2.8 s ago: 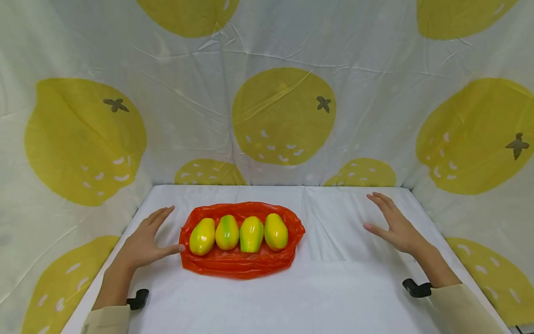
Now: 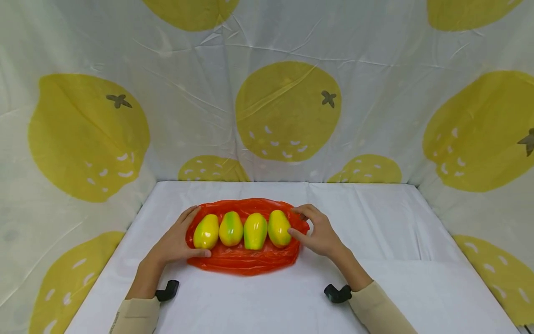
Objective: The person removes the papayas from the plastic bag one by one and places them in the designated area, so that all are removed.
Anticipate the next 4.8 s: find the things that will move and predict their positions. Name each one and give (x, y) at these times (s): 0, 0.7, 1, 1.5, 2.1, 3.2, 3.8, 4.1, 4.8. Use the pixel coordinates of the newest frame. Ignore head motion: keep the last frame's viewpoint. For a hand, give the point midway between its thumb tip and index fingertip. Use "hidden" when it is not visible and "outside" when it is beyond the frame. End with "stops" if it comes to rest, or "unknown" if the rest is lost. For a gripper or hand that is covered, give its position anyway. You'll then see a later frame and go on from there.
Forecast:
yellow papaya: (279, 228) (279, 228) (280, 228) (280, 227) (284, 224) (302, 220) (316, 220) (320, 222) (319, 230)
right hand: (284, 222) (274, 227) (272, 227) (273, 227) (277, 224) (297, 220) (312, 220) (315, 221) (315, 228)

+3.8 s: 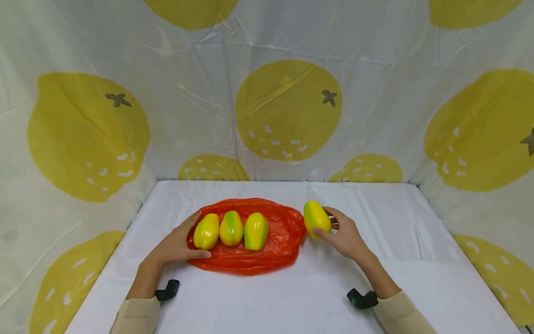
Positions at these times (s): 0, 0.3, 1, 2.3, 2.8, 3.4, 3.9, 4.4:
yellow papaya: (317, 220) (320, 222) (320, 230) stops
right hand: (312, 220) (316, 221) (316, 228) (318, 223) (320, 220) (319, 214) (315, 211) (310, 209)

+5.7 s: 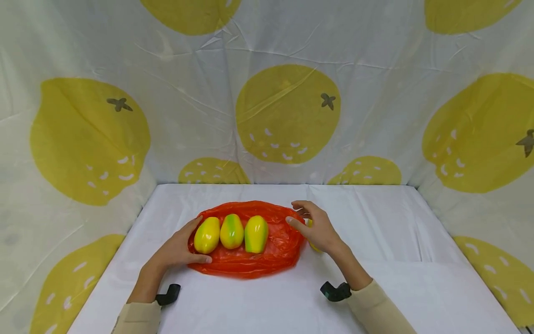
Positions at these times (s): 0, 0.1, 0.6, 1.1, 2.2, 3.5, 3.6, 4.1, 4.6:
yellow papaya with green patch: (256, 234) (256, 234) (256, 234) (256, 234) (256, 235) (261, 231) (262, 231) (266, 229) (273, 225)
right hand: (284, 213) (282, 214) (271, 219) (263, 223) (251, 228) (255, 226) (256, 226) (260, 224) (267, 220)

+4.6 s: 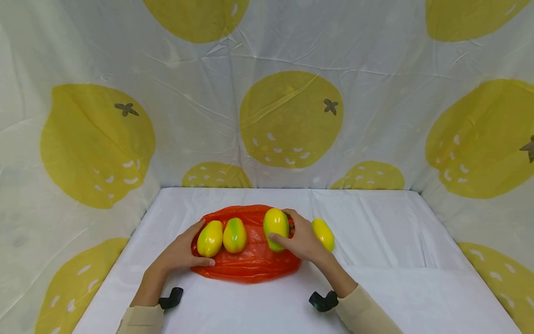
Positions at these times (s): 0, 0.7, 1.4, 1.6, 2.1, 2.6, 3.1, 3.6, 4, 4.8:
yellow papaya with green patch: (276, 229) (290, 226) (304, 223) (309, 221) (320, 221) (327, 221) (335, 223) (343, 224) (347, 226) (348, 233)
right hand: (270, 224) (284, 220) (298, 217) (304, 215) (315, 214) (322, 215) (330, 216) (338, 217) (345, 220) (346, 227)

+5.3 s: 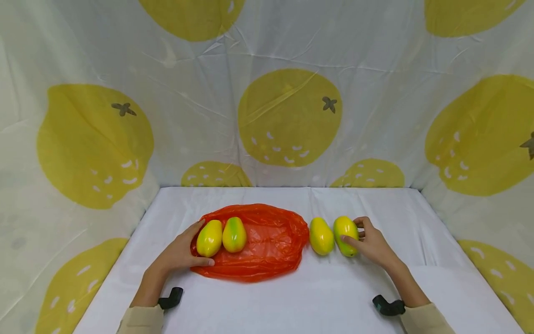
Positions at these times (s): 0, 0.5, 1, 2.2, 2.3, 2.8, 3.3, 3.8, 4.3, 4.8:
right hand: (343, 230) (342, 230) (342, 229) (340, 226) (341, 226) (343, 223) (341, 214) (336, 209) (323, 207) (308, 207)

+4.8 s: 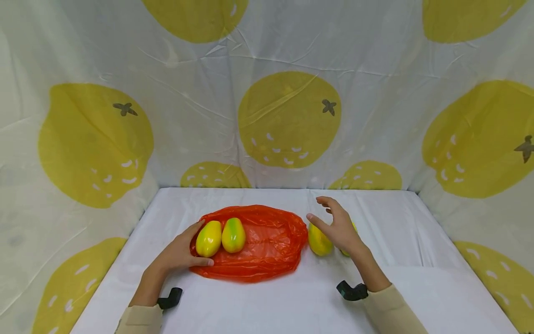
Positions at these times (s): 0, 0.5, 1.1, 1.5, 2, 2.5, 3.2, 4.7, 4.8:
right hand: (307, 208) (291, 213) (276, 215) (267, 217) (258, 220) (251, 223) (241, 227) (226, 237) (227, 237)

